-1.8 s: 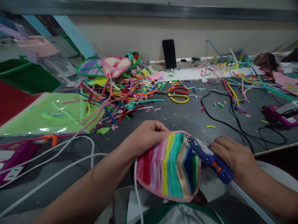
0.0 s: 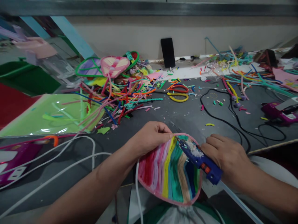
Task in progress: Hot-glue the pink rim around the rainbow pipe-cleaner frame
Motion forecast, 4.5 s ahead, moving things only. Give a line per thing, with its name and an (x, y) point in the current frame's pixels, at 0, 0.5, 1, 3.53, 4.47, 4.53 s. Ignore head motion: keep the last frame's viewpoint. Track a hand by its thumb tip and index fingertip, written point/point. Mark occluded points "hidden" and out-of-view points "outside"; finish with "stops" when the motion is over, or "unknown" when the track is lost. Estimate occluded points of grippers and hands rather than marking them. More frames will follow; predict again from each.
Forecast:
rainbow pipe-cleaner frame with pink rim: (170, 169) (169, 169) (180, 181) (179, 181) (176, 179) (175, 177)
blue hot glue gun: (200, 161) (217, 160) (219, 141) (209, 134) (218, 138) (218, 139)
left hand: (174, 137)/(172, 140) (173, 138)/(171, 140) (178, 152)/(174, 154) (178, 151)/(174, 152) (175, 145)/(170, 146) (174, 143)/(170, 144)
right hand: (203, 155)/(206, 159) (219, 157)/(223, 162) (219, 157)/(222, 163) (210, 152)/(214, 154) (222, 154)/(227, 157) (223, 156)/(228, 158)

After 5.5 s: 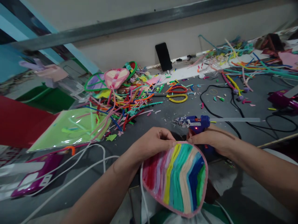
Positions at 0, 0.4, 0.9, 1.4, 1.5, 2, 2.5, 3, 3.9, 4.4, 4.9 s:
rainbow pipe-cleaner frame with pink rim: (175, 177) (175, 179) (175, 180) (174, 182) (175, 182) (174, 181) (176, 184) (184, 167) (183, 169) (184, 173) (185, 173)
blue hot glue gun: (195, 123) (193, 124) (192, 126) (191, 127) (190, 127) (190, 126) (190, 127) (212, 110) (199, 118) (197, 121) (197, 121)
left hand: (178, 144)/(175, 147) (179, 145)/(175, 147) (179, 145)/(176, 147) (180, 145)/(176, 148) (180, 145)/(177, 148) (180, 145)/(177, 147) (180, 147)/(179, 148) (187, 139)/(187, 138) stops
right hand: (190, 143)/(191, 142) (190, 144)/(190, 143) (188, 144)/(189, 143) (189, 144)/(190, 144) (189, 145)/(191, 144) (189, 144)/(189, 144) (186, 145)/(188, 145) (198, 122)/(200, 120) (191, 133)/(191, 131) (193, 140)/(194, 139) (192, 136)/(194, 137)

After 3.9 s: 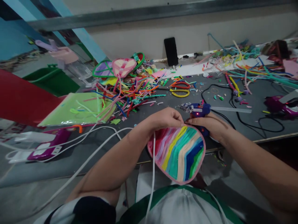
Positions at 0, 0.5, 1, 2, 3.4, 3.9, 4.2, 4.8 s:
rainbow pipe-cleaner frame with pink rim: (178, 152) (178, 155) (179, 155) (180, 156) stops
right hand: (189, 123)/(188, 121) (190, 128)/(191, 127) (189, 125)/(191, 126) (191, 129)/(191, 129) stops

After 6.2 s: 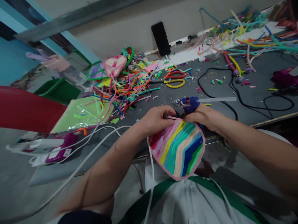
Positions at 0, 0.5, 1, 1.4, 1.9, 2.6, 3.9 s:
left hand: (176, 122)/(176, 116) (174, 124)/(178, 121) (174, 124)/(173, 123) (176, 124)/(176, 109) (174, 123)/(178, 120) (174, 124)/(173, 124) (171, 125)/(175, 125)

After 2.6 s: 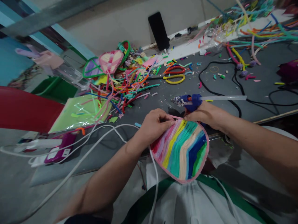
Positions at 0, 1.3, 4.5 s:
left hand: (174, 122)/(173, 122) (172, 123)/(175, 123) (179, 128)/(176, 130)

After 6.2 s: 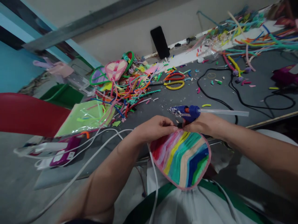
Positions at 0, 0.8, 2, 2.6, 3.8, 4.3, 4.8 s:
rainbow pipe-cleaner frame with pink rim: (181, 157) (185, 154) (189, 149) (190, 151) (188, 154) stops
blue hot glue gun: (188, 113) (201, 101) (191, 96) (190, 102) (189, 106) stops
left hand: (179, 130)/(177, 135) (186, 128)/(185, 130) (183, 121)/(183, 123) (188, 123)/(186, 126) (186, 126)/(186, 128) (186, 127)/(186, 129) (187, 127)/(184, 124)
right hand: (186, 129)/(183, 128) (195, 117)/(195, 116) (189, 108)/(190, 109) (189, 121)/(190, 117) (190, 123)/(189, 120) (191, 124)/(186, 121) (191, 125)/(186, 122)

